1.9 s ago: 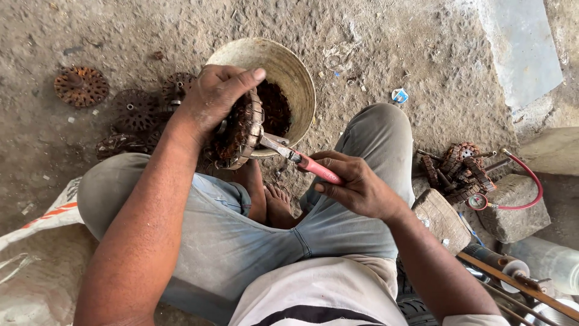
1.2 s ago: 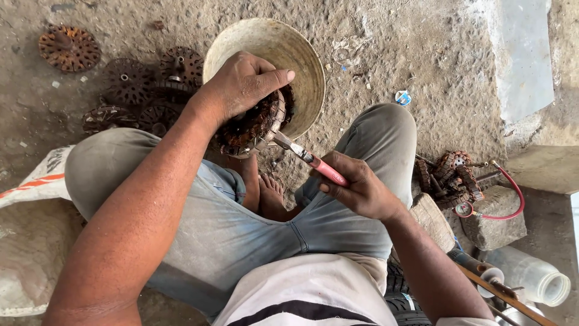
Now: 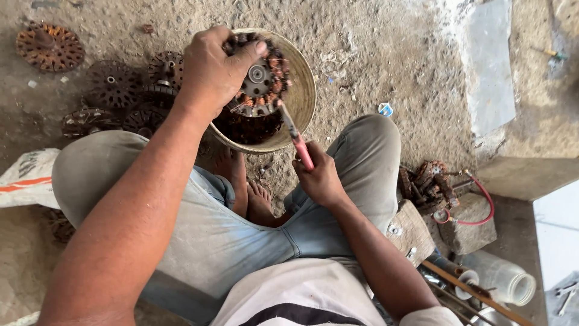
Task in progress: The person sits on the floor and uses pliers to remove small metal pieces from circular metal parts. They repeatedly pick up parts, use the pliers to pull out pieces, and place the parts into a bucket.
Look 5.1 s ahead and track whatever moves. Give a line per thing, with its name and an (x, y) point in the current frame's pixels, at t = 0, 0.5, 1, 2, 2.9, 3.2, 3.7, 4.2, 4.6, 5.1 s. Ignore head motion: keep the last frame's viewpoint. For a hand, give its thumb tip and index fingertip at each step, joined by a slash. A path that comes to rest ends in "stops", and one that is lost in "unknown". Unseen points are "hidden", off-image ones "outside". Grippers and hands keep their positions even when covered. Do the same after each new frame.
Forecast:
round motor stator with copper windings: (257, 76) (254, 79) (257, 59) (262, 100) (255, 108) (253, 96) (265, 108) (264, 116) (265, 111) (262, 99)
red-handled pliers: (297, 138) (291, 144) (284, 147) (311, 115) (287, 128) (309, 145) (316, 155) (318, 160) (312, 171) (303, 155)
left hand: (262, 48)/(243, 56) (259, 49)/(240, 61) (240, 34)/(237, 37) (262, 73)/(255, 68) (263, 67)/(269, 72) (242, 52)/(261, 67) (267, 65)/(269, 81) (283, 81)/(280, 97) (262, 56)/(282, 70) (278, 70)/(269, 67)
right hand: (296, 161)/(303, 156) (287, 174)/(294, 166) (281, 191)/(264, 183) (288, 153)/(280, 140) (275, 169)/(284, 153) (300, 177)/(302, 172) (321, 188)/(314, 161) (322, 190)/(321, 161) (305, 196)/(305, 182) (298, 176)/(305, 173)

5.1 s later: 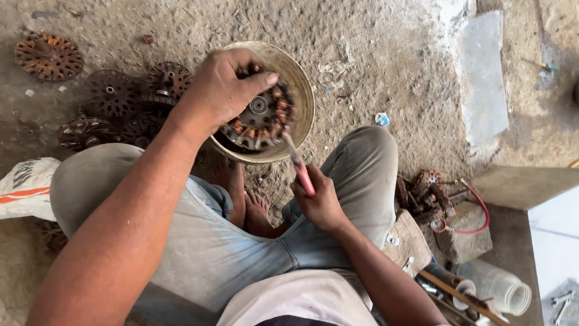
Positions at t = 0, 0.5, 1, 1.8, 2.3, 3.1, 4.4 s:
round motor stator with copper windings: (258, 108) (264, 99) (262, 90) (260, 91) (263, 107) (262, 129) (247, 150)
red-handled pliers: (298, 163) (301, 159) (286, 158) (309, 131) (313, 113) (311, 166) (288, 196)
left hand: (274, 80)/(265, 76) (276, 71)/(263, 63) (272, 62)/(260, 52) (259, 64)/(251, 57) (257, 65)/(267, 83) (270, 84)/(272, 91) (283, 125)/(284, 123)
right hand: (293, 184)/(300, 180) (290, 187)/(297, 181) (277, 195)/(264, 188) (290, 182)/(274, 148) (284, 179)/(279, 152) (312, 202)/(304, 173) (284, 223)/(289, 210)

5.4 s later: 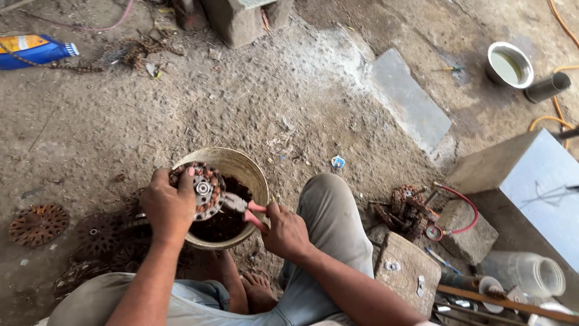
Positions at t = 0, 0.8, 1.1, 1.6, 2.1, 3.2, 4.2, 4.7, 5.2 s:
round motor stator with copper windings: (199, 190) (205, 180) (190, 176) (185, 178) (202, 193) (213, 202) (200, 178) (175, 169) (193, 174)
red-handled pliers: (249, 210) (240, 233) (249, 227) (233, 235) (229, 233) (258, 235) (249, 229) (242, 239) (247, 226)
left hand: (191, 171)/(179, 181) (192, 164)/(189, 165) (167, 160)/(168, 162) (163, 159)/(162, 163) (179, 161)/(204, 169) (227, 176)/(217, 185) (188, 157)/(176, 171) (155, 155)/(149, 167) (178, 160)/(170, 167)
right hand: (257, 222)/(270, 213) (245, 271)/(240, 259) (250, 261)/(236, 255) (253, 270)/(217, 255) (249, 277)/(234, 267) (267, 265)/(263, 253) (256, 268)/(254, 258) (245, 271)/(226, 270) (251, 266)/(221, 244)

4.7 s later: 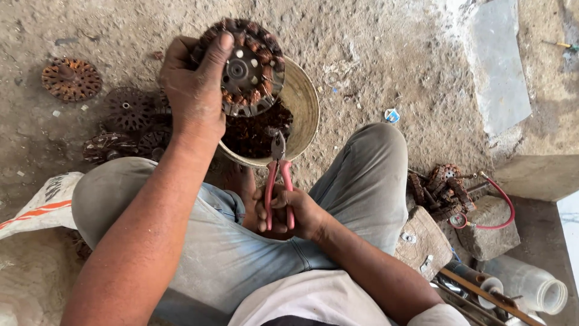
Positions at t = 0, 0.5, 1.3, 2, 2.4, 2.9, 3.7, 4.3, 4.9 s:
round motor stator with copper windings: (241, 69) (259, 84) (265, 108) (266, 112) (272, 120) (272, 120) (266, 104) (272, 99) (261, 98)
red-handled pliers: (280, 172) (294, 163) (300, 138) (305, 166) (316, 163) (315, 172) (298, 178) (303, 168) (294, 165)
left hand: (225, 43)/(210, 55) (250, 59)/(235, 65) (259, 75)/(276, 97) (270, 88)/(274, 83) (287, 102)/(287, 96) (297, 116)/(286, 99) (238, 61)/(269, 68) (271, 84)/(277, 59) (260, 74)/(255, 66)
right hand: (275, 204)/(254, 195) (289, 206)/(260, 170) (285, 195)/(276, 149) (306, 197)/(299, 171) (318, 194)/(312, 173) (315, 201)/(314, 176) (287, 207)/(288, 200) (295, 189)/(302, 180) (290, 199)/(290, 188)

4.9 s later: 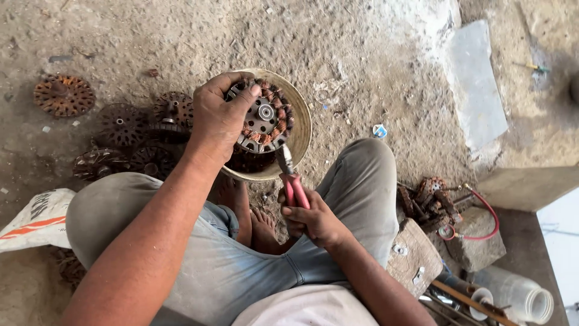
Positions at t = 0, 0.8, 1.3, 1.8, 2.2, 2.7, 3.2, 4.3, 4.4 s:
round motor stator with copper windings: (260, 115) (262, 110) (267, 124) (270, 123) (273, 126) (275, 134) (263, 125) (270, 137) (268, 137)
red-handled pliers: (290, 179) (276, 181) (318, 149) (332, 148) (322, 153) (279, 169) (327, 171) (314, 179) (315, 180)
left hand: (259, 92)/(254, 84) (258, 86)/(252, 69) (263, 97)/(261, 88) (287, 119)/(267, 105) (279, 109)/(277, 107) (269, 108)/(285, 122) (260, 96)/(268, 97) (287, 119)/(285, 110) (287, 123)/(284, 111)
right hand: (286, 212)/(287, 202) (283, 216)/(247, 193) (303, 188)/(284, 156) (305, 190)/(295, 150) (293, 194)/(288, 164) (274, 198)/(270, 162) (310, 192)/(308, 198) (317, 207)/(311, 189) (318, 208)/(314, 190)

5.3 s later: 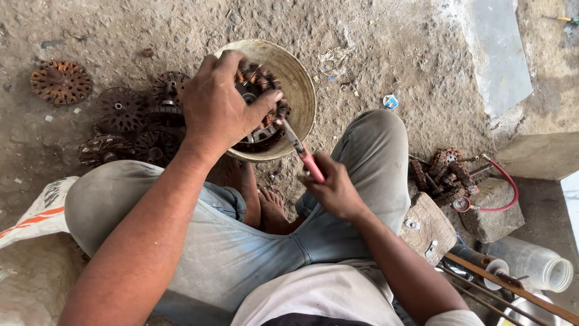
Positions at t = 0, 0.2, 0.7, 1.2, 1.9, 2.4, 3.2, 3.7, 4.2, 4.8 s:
round motor stator with copper windings: (254, 104) (257, 101) (265, 104) (266, 115) (274, 119) (244, 97) (234, 71) (243, 82) (246, 95) (257, 111)
red-handled pliers: (303, 154) (294, 175) (298, 172) (312, 162) (305, 176) (304, 128) (285, 159) (282, 160) (322, 145) (317, 154)
left hand: (278, 98)/(241, 61) (288, 98)/(255, 53) (277, 83)/(268, 67) (280, 94)/(276, 84) (297, 111)/(287, 83) (272, 94)/(227, 52) (244, 54)/(222, 40) (252, 60)/(232, 48) (242, 66)/(248, 44) (266, 106)/(271, 70)
right hand: (302, 180)/(311, 172) (292, 210)/(293, 208) (298, 212)/(291, 208) (316, 197)/(310, 185) (295, 203)/(298, 197) (308, 142)/(327, 138) (280, 199)/(260, 186) (281, 201)/(265, 178) (317, 173)/(313, 175) (330, 189)/(317, 160)

